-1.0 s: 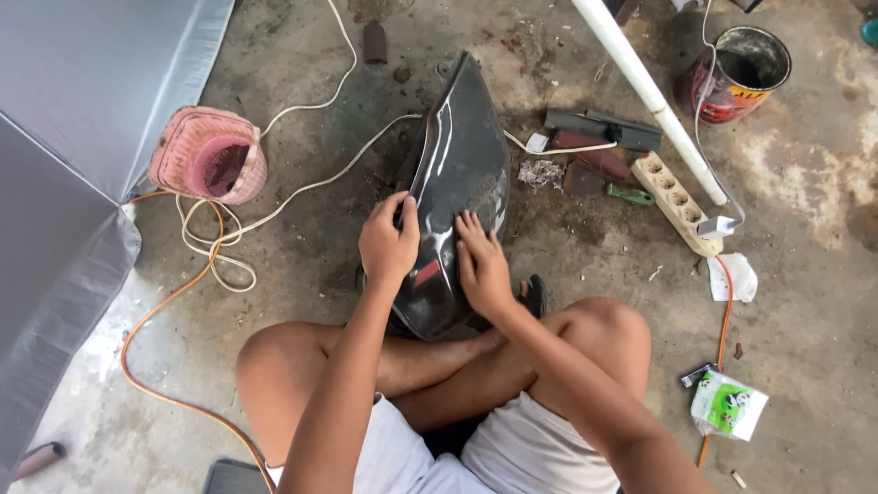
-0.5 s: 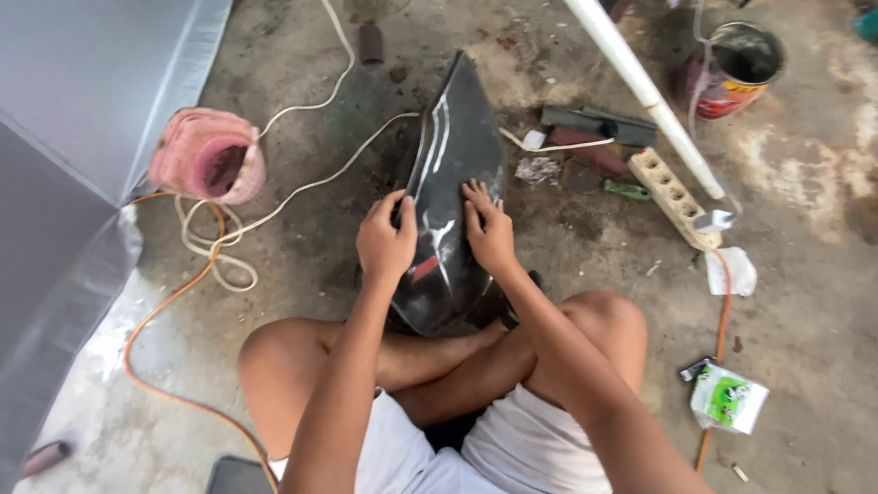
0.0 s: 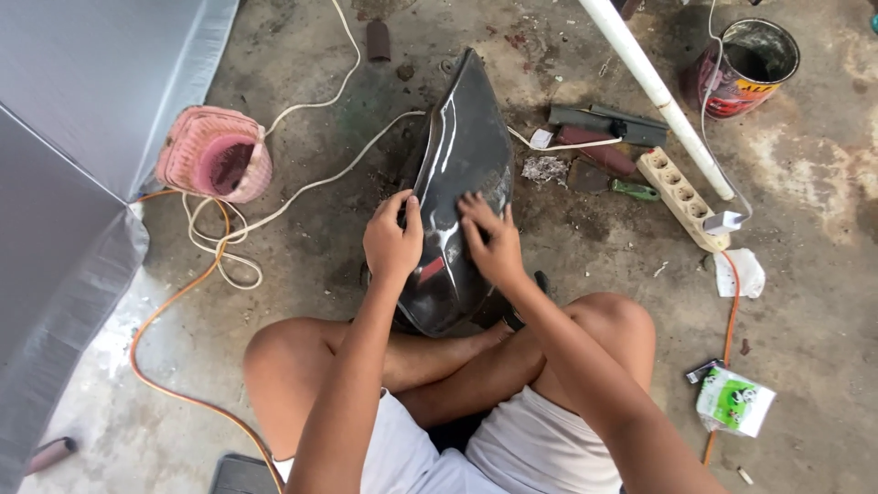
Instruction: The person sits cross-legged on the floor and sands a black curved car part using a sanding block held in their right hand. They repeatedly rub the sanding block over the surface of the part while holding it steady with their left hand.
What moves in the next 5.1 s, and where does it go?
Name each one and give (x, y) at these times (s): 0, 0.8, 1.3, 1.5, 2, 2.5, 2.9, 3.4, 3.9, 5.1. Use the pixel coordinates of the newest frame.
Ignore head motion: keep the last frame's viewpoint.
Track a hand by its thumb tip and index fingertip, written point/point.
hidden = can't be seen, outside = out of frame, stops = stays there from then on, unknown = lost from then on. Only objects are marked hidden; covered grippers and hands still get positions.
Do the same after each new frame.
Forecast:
small dark sanding block: (476, 214) (472, 214) (482, 196) (477, 208) (470, 220) (481, 202) (470, 216) (482, 201) hidden hidden
right hand: (466, 219)/(457, 200) (457, 217)/(449, 204) (471, 196)/(464, 186) (463, 213)/(458, 200) (456, 227)/(450, 211) (471, 203)/(465, 187) (456, 225)/(450, 210) (474, 202)/(468, 187) (441, 261)/(461, 214) (447, 254)/(466, 208)

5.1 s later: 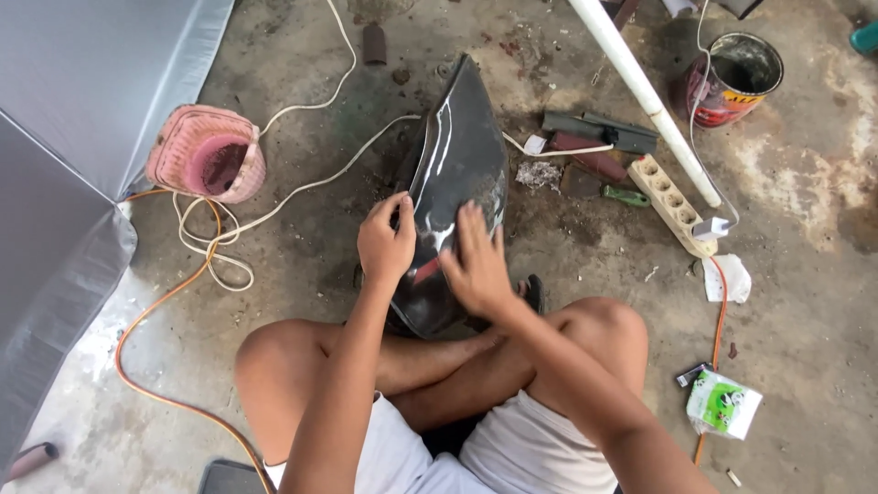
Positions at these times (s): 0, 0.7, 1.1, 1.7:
right hand: (442, 253)/(461, 207) (453, 232)/(470, 194) (430, 255)/(460, 205) (436, 249)/(467, 191)

